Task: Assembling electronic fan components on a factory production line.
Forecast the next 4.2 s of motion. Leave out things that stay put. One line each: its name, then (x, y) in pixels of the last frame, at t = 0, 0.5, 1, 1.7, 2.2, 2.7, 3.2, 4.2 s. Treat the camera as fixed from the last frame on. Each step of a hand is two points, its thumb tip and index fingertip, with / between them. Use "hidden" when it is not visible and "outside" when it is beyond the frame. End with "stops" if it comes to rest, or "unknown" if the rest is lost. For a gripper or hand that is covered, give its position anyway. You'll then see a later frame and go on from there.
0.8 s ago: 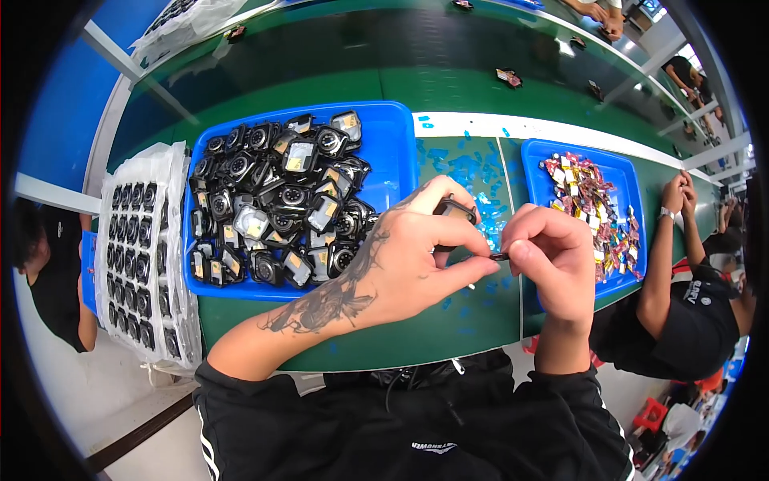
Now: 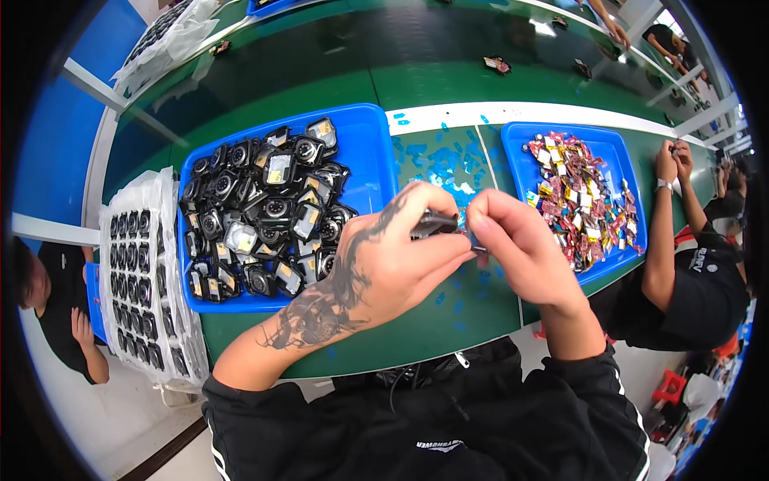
black plastic housing: (435, 224) (419, 227) (436, 189) (454, 196) (459, 217) (438, 193) (456, 224) (467, 212)
red circuit board with wired battery: (478, 249) (459, 239) (439, 230) (462, 246) (455, 263) (460, 242) (472, 255) (463, 224)
left hand: (454, 254)/(461, 242) (451, 228)/(458, 197) (431, 202)/(441, 175) (444, 229)/(452, 178) (442, 233)/(458, 192) (420, 202)/(432, 156) (449, 255)/(468, 232) (451, 253)/(467, 182)
right hand: (470, 225)/(473, 234) (473, 221)/(467, 207) (448, 216)/(449, 197) (459, 219)/(461, 207) (457, 217)/(492, 216) (472, 257)/(482, 231) (496, 246)/(490, 217) (490, 229)/(495, 224)

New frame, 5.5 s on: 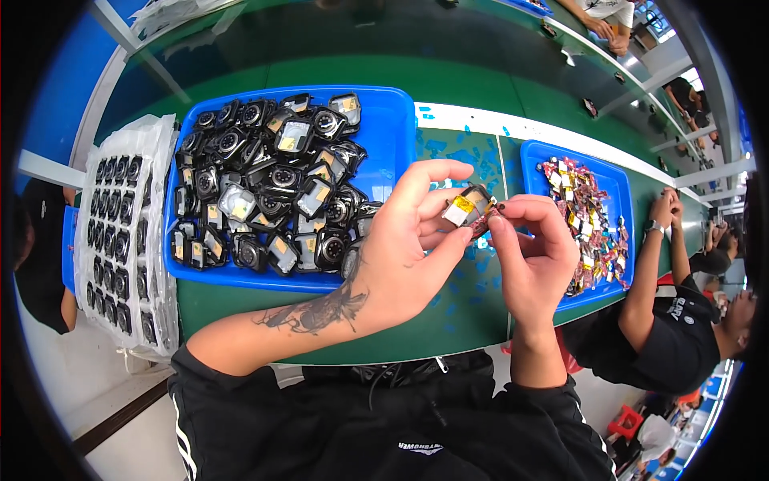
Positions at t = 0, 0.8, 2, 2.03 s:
black plastic housing: (472, 203) (480, 211) (466, 149) (477, 126)
red circuit board with wired battery: (470, 216) (474, 226) (455, 161) (462, 134)
left hand: (469, 234)/(465, 175) (462, 243)/(469, 179) (434, 169)/(430, 110) (404, 155)/(396, 100)
right hand: (490, 221)/(503, 209) (496, 231)/(504, 230) (476, 158)/(480, 120) (476, 132)/(480, 99)

